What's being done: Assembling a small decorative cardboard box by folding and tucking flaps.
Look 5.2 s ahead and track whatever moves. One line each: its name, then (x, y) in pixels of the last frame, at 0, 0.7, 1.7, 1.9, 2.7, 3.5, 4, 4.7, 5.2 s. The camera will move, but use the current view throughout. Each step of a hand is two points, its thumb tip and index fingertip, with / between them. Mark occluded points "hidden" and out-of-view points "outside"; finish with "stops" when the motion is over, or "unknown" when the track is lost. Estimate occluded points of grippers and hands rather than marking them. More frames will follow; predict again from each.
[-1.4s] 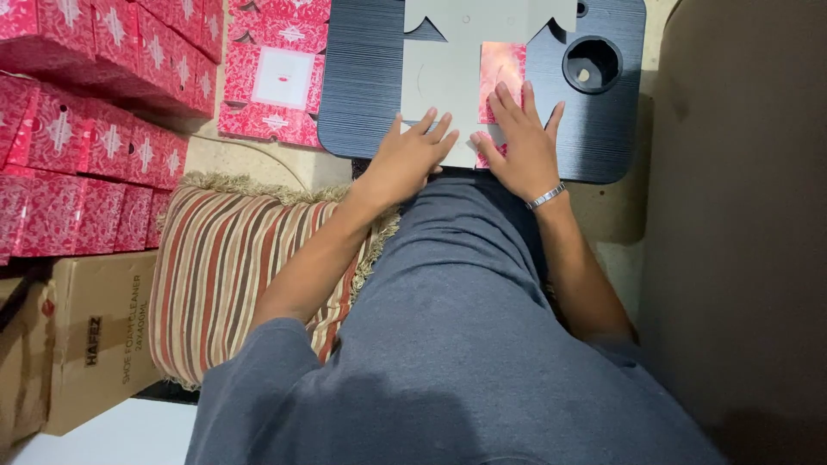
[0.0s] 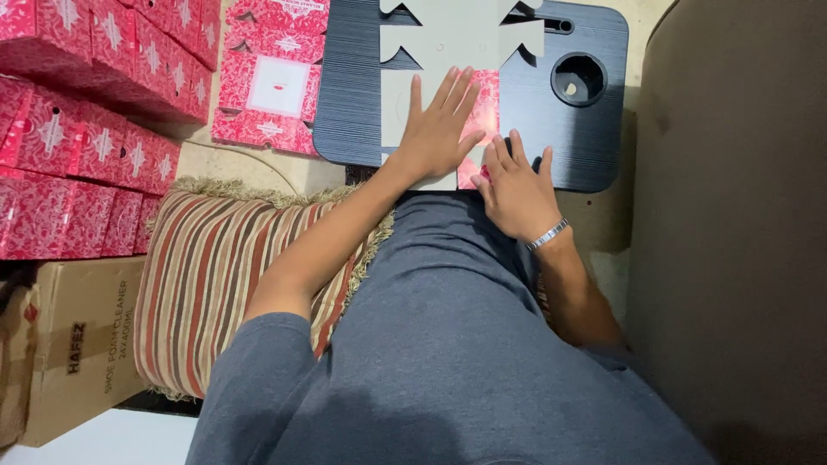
pink patterned cardboard box blank: (442, 80) (442, 78) (448, 94) (448, 95) (443, 93) (441, 93) (441, 94) (440, 91) (444, 98)
left hand: (484, 131)/(478, 81) (475, 127)/(478, 82) (487, 157)/(484, 106) (488, 157)/(481, 106) (473, 123)/(485, 63) (475, 123)/(479, 67) (480, 124)/(480, 65) (493, 127)/(477, 65) (481, 195)/(492, 107)
right hand: (476, 177)/(488, 146) (472, 119)/(488, 90) (530, 66)/(573, 36) (497, 81)/(528, 49) (472, 117)/(474, 74) (477, 116)/(491, 85) (475, 94)/(490, 65) (526, 59)/(545, 34) (510, 21)/(525, 18)

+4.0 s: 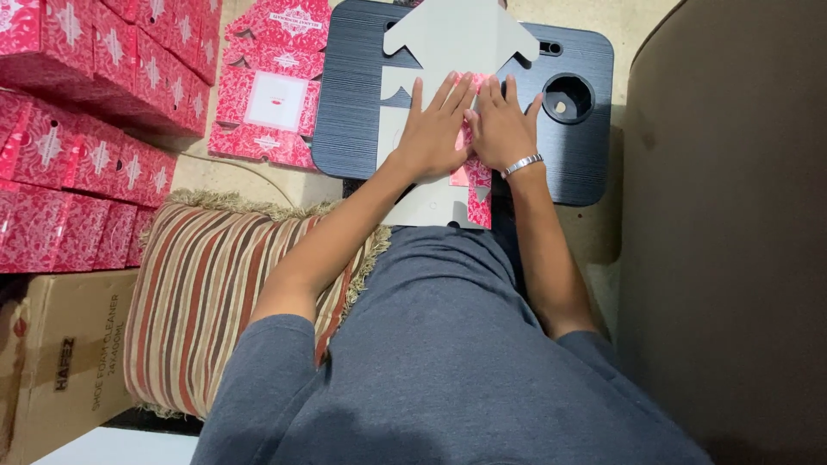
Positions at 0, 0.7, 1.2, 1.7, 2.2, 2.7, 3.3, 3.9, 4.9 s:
pink patterned cardboard box blank: (438, 110) (438, 107) (441, 113) (440, 111) (441, 117) (438, 163) (427, 168) (427, 166) (439, 137)
left hand: (476, 139)/(476, 83) (489, 142)/(474, 83) (478, 207)/(487, 122) (453, 235)/(502, 176) (467, 206)/(488, 190) (474, 151)/(472, 150) (460, 103)/(464, 64) (457, 105)/(465, 66) (420, 67)/(393, 31)
right hand: (471, 110)/(485, 82) (520, 78)/(538, 54) (504, 42)/(518, 39) (506, 40)/(516, 50) (496, 51)/(504, 57) (479, 112)/(463, 93) (475, 145)/(467, 123) (471, 120)/(471, 78) (577, 110)/(548, 96)

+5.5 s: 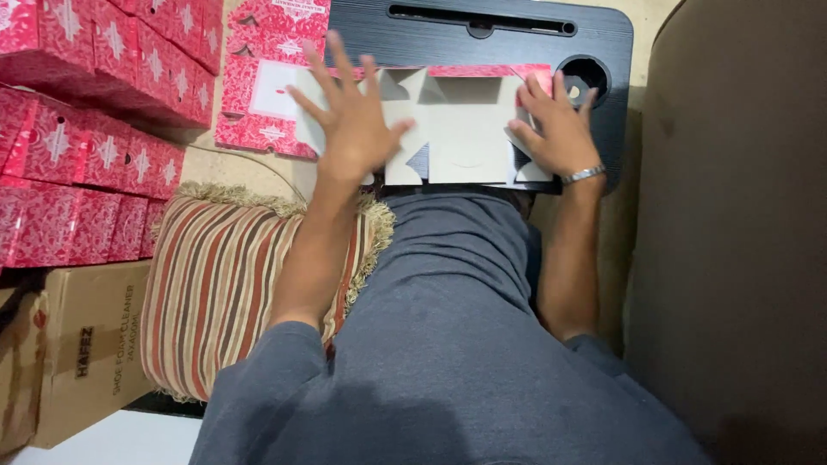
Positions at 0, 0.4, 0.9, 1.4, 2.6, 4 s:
pink patterned cardboard box blank: (424, 127) (406, 122) (403, 121) (403, 120) (411, 121) (411, 117)
left hand: (419, 123)/(372, 58) (502, 197)/(511, 130) (503, 195)/(512, 139) (512, 115)/(502, 109) (502, 134)/(511, 104) (447, 132)/(439, 122)
right hand: (513, 122)/(518, 90) (529, 119)/(508, 83) (529, 109)/(515, 92) (548, 96)/(521, 90) (512, 129)/(528, 77) (504, 145)/(504, 128)

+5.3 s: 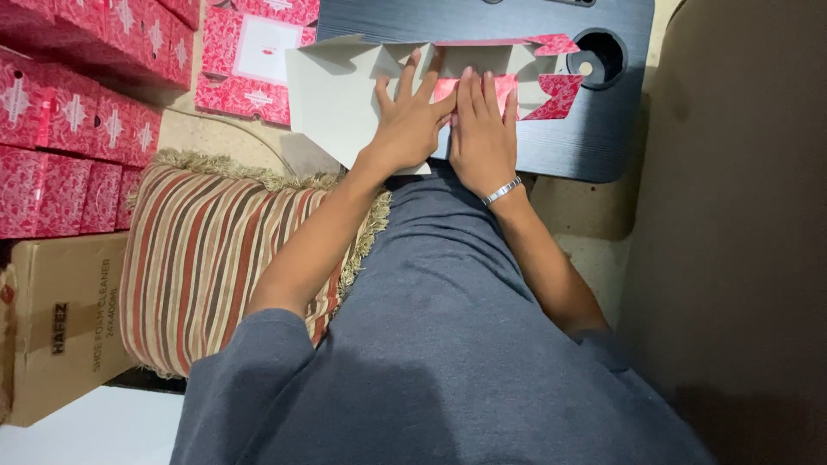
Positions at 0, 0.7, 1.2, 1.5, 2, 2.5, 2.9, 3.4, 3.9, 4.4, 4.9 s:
pink patterned cardboard box blank: (426, 93) (429, 92) (428, 89) (434, 86) (433, 87) (438, 90) (437, 86) (440, 72) stops
left hand: (437, 113)/(465, 86) (418, 124)/(462, 80) (416, 119)/(457, 85) (425, 115)/(463, 78) (439, 181)/(444, 114) (434, 150)/(449, 129) (435, 110)/(426, 70) (404, 124)/(432, 101) (410, 128)/(431, 97) (422, 174)/(432, 96) (420, 178)/(434, 96)
right hand: (456, 116)/(464, 71) (495, 115)/(496, 67) (506, 127)/(486, 71) (476, 141)/(464, 91) (440, 164)/(456, 107) (465, 145)/(473, 102) (475, 135)/(474, 96) (451, 144)/(452, 101) (420, 165)/(418, 135) (431, 159)/(419, 131) (465, 145)/(449, 115)

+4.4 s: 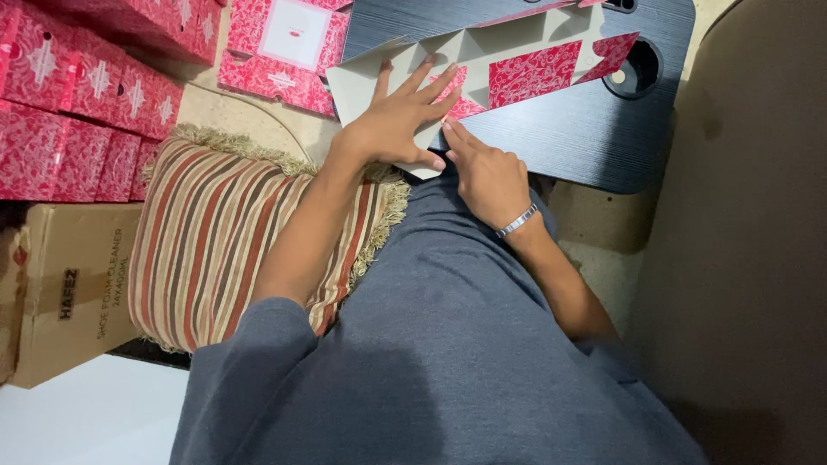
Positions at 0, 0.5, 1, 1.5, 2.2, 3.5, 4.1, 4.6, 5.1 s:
pink patterned cardboard box blank: (472, 72) (475, 70) (531, 71) (531, 67) (523, 67) (525, 59) (516, 50) (523, 44) (492, 109)
left hand: (444, 171)/(461, 93) (442, 174)/(463, 92) (461, 184)/(475, 109) (462, 144)/(459, 139) (437, 129)/(473, 119) (415, 124)/(466, 116) (409, 125)/(463, 123) (427, 125)/(464, 123) (417, 104)/(408, 88)
right hand: (455, 156)/(445, 126) (490, 145)/(477, 113) (532, 134)/(533, 104) (534, 127)/(533, 103) (537, 122)/(534, 93) (469, 167)/(446, 147) (507, 129)/(489, 107) (511, 128)/(498, 99) (427, 178)/(416, 141)

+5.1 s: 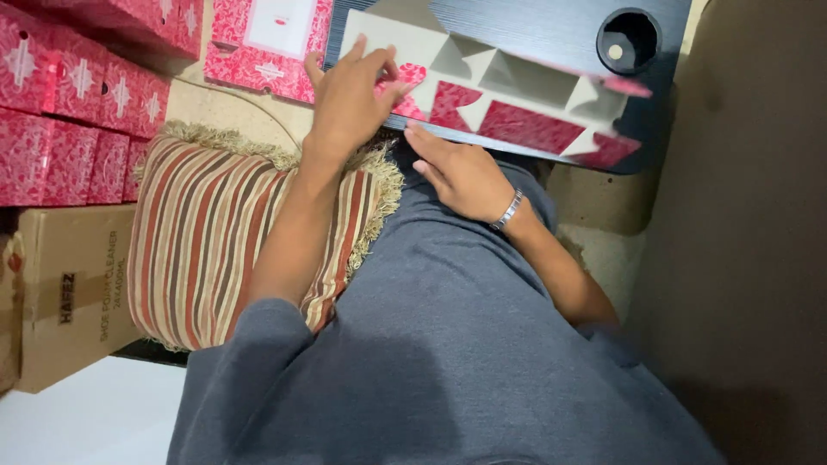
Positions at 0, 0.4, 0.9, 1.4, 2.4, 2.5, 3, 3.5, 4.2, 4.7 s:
pink patterned cardboard box blank: (485, 93) (458, 75) (454, 85) (426, 120) (405, 126) (406, 120) (479, 34) (460, 36) (484, 57) (513, 39)
left hand: (408, 90)/(398, 74) (381, 74)/(366, 37) (504, 123)/(513, 96) (484, 124)/(499, 101) (504, 151)/(513, 90) (512, 129)/(511, 86) (452, 55)/outside (419, 31)/outside (480, 89)/(475, 19) (471, 83)/(509, 51)
right hand: (421, 167)/(408, 129) (503, 175)/(484, 148) (574, 148)/(599, 134) (538, 132)/(555, 128) (511, 131)/(502, 116) (519, 114)/(507, 101) (583, 78)/(581, 52) (564, 80)/(562, 57) (528, 88)/(509, 88) (531, 77)/(504, 78)

